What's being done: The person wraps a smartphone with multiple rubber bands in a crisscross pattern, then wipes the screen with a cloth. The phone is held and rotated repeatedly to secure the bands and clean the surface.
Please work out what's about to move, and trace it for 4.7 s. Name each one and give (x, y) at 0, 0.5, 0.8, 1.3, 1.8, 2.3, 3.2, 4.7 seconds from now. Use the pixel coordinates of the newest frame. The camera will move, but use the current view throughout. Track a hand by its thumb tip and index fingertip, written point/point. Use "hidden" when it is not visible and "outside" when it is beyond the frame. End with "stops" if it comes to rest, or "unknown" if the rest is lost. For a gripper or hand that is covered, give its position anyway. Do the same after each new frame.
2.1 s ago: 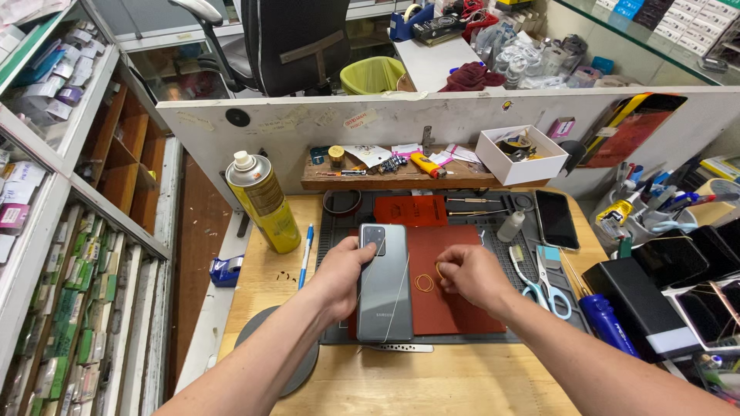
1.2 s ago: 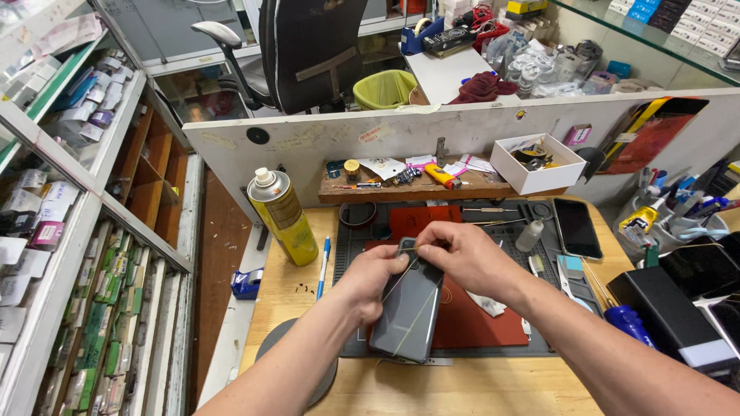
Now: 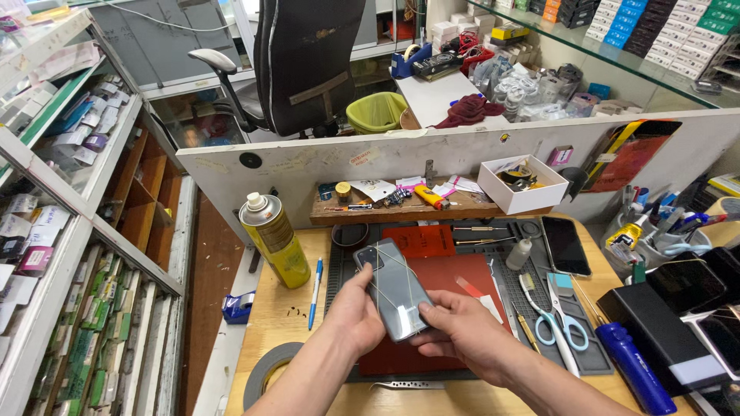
gray Samsung smartphone: (394, 289) (396, 282) (391, 295) (371, 310) (387, 316) (390, 317) (421, 313) (372, 275)
yellow rubber band: (387, 295) (394, 302) (389, 316) (367, 328) (381, 334) (388, 335) (411, 331) hidden
yellow rubber band: hidden hidden hidden (433, 315) (454, 297) (445, 311) (457, 252) (375, 284)
left hand: (367, 264)/(390, 263) (388, 265)/(394, 258) (386, 268)/(386, 262) (362, 280)/(375, 281) (377, 278)/(408, 283) (389, 277)/(411, 291) (419, 259)/(449, 283) (338, 237)/(364, 246)
right hand: (424, 302)/(414, 303) (425, 297)/(415, 311) (423, 307)/(413, 322) (439, 315)/(437, 304) (452, 294)/(452, 288) (447, 308)/(452, 305) (468, 248)/(465, 252) (391, 335)/(395, 330)

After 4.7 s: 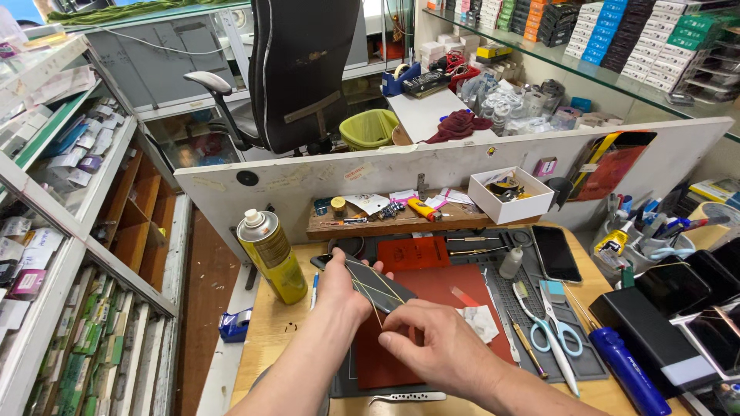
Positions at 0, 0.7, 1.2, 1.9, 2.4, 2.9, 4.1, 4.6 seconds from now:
gray Samsung smartphone: (368, 285) (367, 307) (370, 312) (378, 323) (373, 325) (378, 324) (385, 326) (407, 337)
yellow rubber band: (371, 294) (367, 311) (366, 323) (373, 336) (368, 338) (373, 337) hidden hidden
yellow rubber band: hidden hidden hidden hidden hidden hidden (450, 322) (411, 267)
left hand: (334, 249)/(359, 257) (338, 277)/(355, 283) (343, 290)/(360, 289) (352, 300)/(369, 299) (349, 300)/(366, 299) (352, 299)/(368, 299) (368, 290)/(383, 295) (411, 303)/(399, 270)
right hand: (389, 343)/(392, 338) (422, 349)/(413, 317) (449, 340)/(446, 342) (430, 353)/(430, 344) (435, 352)/(443, 352) (442, 353)/(442, 350) (450, 325)/(451, 326) (419, 263)/(413, 257)

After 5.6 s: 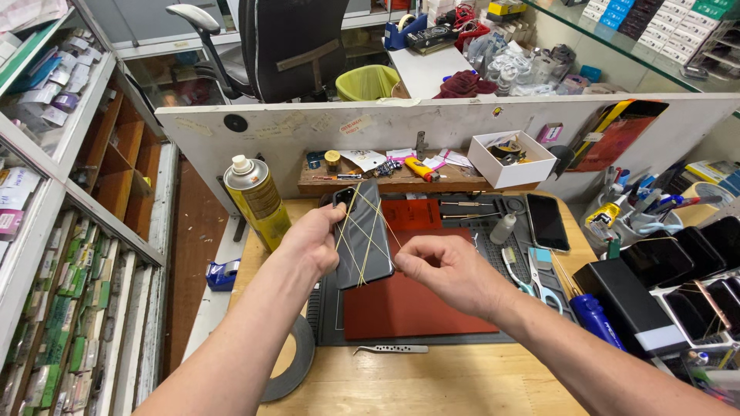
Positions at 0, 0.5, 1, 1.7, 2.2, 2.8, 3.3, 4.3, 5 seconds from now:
gray Samsung smartphone: (363, 236) (372, 248) (378, 256) (377, 255) (385, 241) (403, 264) (412, 276) (482, 221) (440, 246)
yellow rubber band: (387, 230) (377, 250) (378, 257) (378, 256) (380, 246) (409, 222) (415, 234) hidden hidden
left hand: (343, 204)/(347, 200) (349, 231)/(355, 233) (351, 249)/(363, 247) (350, 250)/(362, 251) (349, 214)/(370, 213) (392, 227)/(397, 221) (402, 235)/(410, 235) (479, 187)/(484, 189) (434, 211)/(442, 214)
right hand: (397, 261)/(401, 272) (389, 271)/(389, 281) (393, 276)/(392, 251) (403, 270)/(399, 255) (415, 267)/(409, 239) (424, 196)/(408, 194) (421, 200)/(411, 214) (520, 164)/(535, 162) (553, 150)/(550, 159)

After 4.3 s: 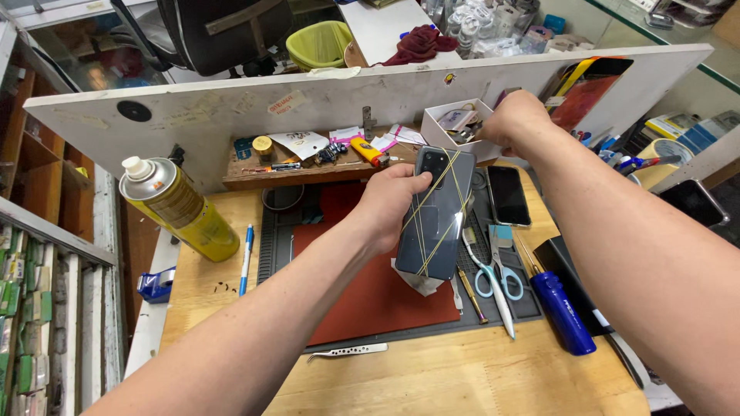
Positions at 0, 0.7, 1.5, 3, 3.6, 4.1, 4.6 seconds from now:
gray Samsung smartphone: (435, 214) (390, 248) (299, 309) (317, 296) (332, 285) (344, 294) (342, 293)
yellow rubber band: hidden (496, 125) (378, 267) (365, 241) (346, 232) (359, 232) (349, 230)
left hand: (429, 175)/(435, 176) (379, 209)/(390, 210) (292, 261)/(302, 263) (323, 230)/(341, 240) (323, 223)/(331, 226) (330, 231)/(345, 214) (318, 224)/(337, 216)
right hand: (476, 139)/(493, 136) (508, 127)/(506, 136) (377, 272)/(381, 280) (392, 234)/(379, 241) (365, 248)/(363, 212) (382, 235)/(373, 214) (371, 235)/(363, 217)

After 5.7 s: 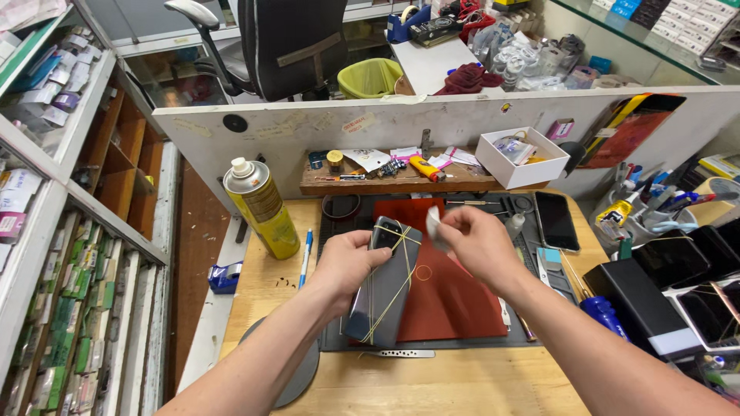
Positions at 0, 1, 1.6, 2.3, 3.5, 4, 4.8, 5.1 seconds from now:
gray Samsung smartphone: (382, 282) (420, 278) (414, 286) (405, 295) (396, 301) (402, 290) (375, 272) (367, 278)
white wiping cloth: (435, 225) (416, 198) (404, 226) (419, 211) (388, 235) (418, 215) (466, 245) (485, 260)
yellow rubber band: (398, 235) (410, 222) (414, 232) (419, 244) hidden (416, 240) (367, 224) (352, 234)
left hand: (391, 252)/(394, 242) (412, 250)/(420, 235) (405, 259)/(413, 243) (413, 259)/(420, 252) (414, 266)/(421, 256) (408, 254)/(415, 245) (359, 238)/(368, 239) (346, 245)/(353, 242)
right hand: (442, 229)/(445, 232) (419, 205)/(423, 198) (409, 239)/(410, 234) (416, 210)/(419, 217) (404, 230)/(400, 229) (425, 215)/(417, 222) (474, 243)/(475, 246) (476, 262)/(487, 252)

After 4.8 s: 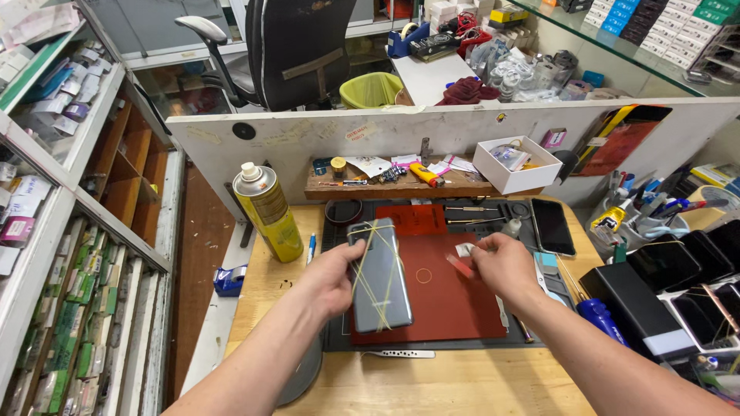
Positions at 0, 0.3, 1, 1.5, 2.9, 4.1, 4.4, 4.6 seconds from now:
gray Samsung smartphone: (378, 275) (370, 282) (376, 274) (406, 253) (397, 253) (425, 284) (416, 262) (417, 250)
white wiping cloth: (466, 250) (485, 264) (494, 271) hidden hidden hidden hidden hidden
yellow rubber band: (370, 229) (356, 238) (371, 232) (415, 210) (426, 210) (455, 238) (424, 212) (427, 204)
yellow rubber band: (423, 276) (423, 276) (422, 275) (429, 244) (431, 252) (450, 260) (426, 247) (426, 239)
left hand: (363, 241)/(372, 243) (350, 249)/(356, 246) (374, 258)/(381, 253) (403, 243)/(416, 232) (395, 243)/(405, 239) (426, 259)/(433, 263) (415, 245)/(416, 244) (411, 235)/(420, 237)
right hand: (474, 248)/(475, 251) (476, 266)/(487, 257) (421, 277)/(427, 278) (426, 246)/(426, 253) (442, 259)/(438, 283) (464, 209)/(436, 186) (437, 245)/(434, 218) (453, 238)/(452, 233)

